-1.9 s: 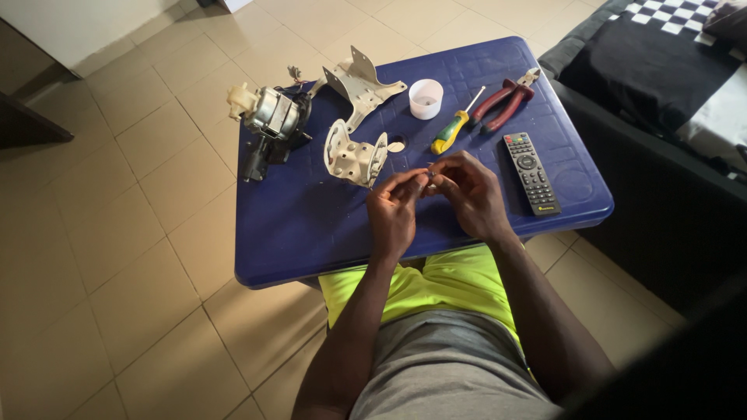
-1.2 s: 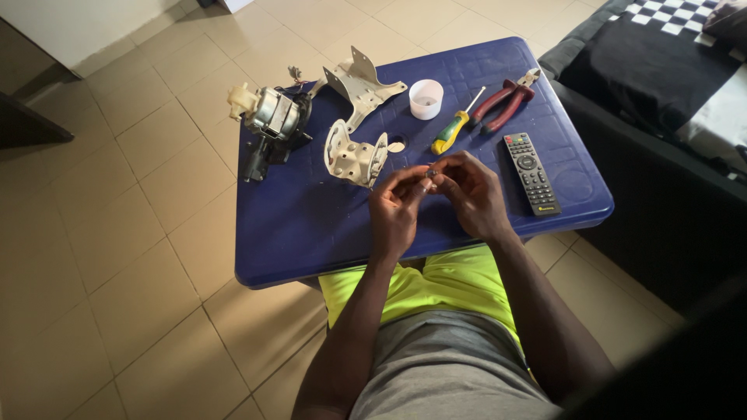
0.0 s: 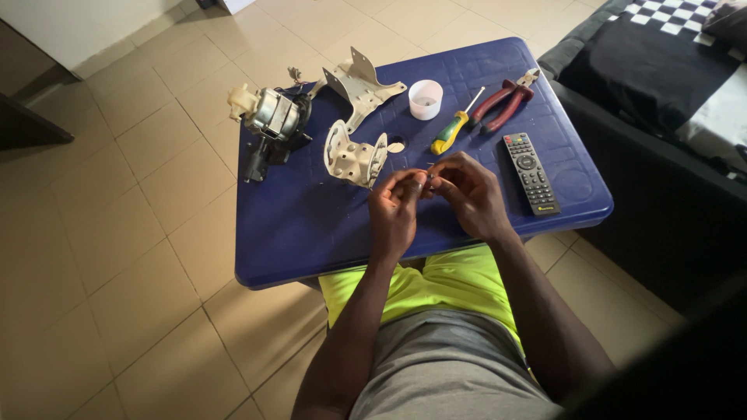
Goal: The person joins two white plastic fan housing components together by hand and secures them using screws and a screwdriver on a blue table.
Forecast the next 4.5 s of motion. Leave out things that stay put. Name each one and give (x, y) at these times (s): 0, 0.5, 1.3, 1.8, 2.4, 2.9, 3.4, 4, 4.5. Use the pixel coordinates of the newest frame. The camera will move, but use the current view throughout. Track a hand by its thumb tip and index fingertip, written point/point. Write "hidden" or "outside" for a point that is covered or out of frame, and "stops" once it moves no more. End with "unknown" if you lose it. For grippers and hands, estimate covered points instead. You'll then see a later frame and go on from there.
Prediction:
small metal bolt: (427, 176) (426, 179) (315, 158) (335, 148) (363, 150) (376, 163) stops
left hand: (421, 177)/(426, 173) (422, 181)/(424, 178) (315, 164)/(307, 155) (333, 152)/(331, 139) (361, 154)/(364, 144) (371, 163)/(376, 154) (366, 167)/(374, 161) stops
right hand: (433, 184)/(434, 175) (440, 174)/(442, 167) (397, 177)/(410, 172) (381, 165)/(390, 164) (385, 139)/(387, 138) (381, 144)/(387, 139) (380, 148)/(382, 141) (377, 144)/(381, 140) (372, 144)/(376, 137)

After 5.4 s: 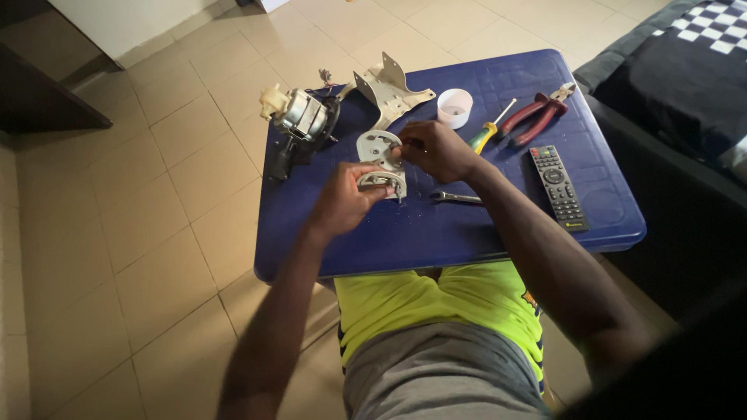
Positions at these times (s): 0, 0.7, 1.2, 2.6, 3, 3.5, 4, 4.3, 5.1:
white plastic fan bracket with rounded sides: (381, 165) (369, 165) (370, 165) (370, 165) (369, 166) (363, 169) stops
right hand: (397, 153)/(400, 150) (419, 160)/(418, 154) (401, 184)/(410, 175) (399, 182)/(407, 180) (400, 181)/(407, 181) (417, 177)/(419, 168) (403, 181)/(406, 172) stops

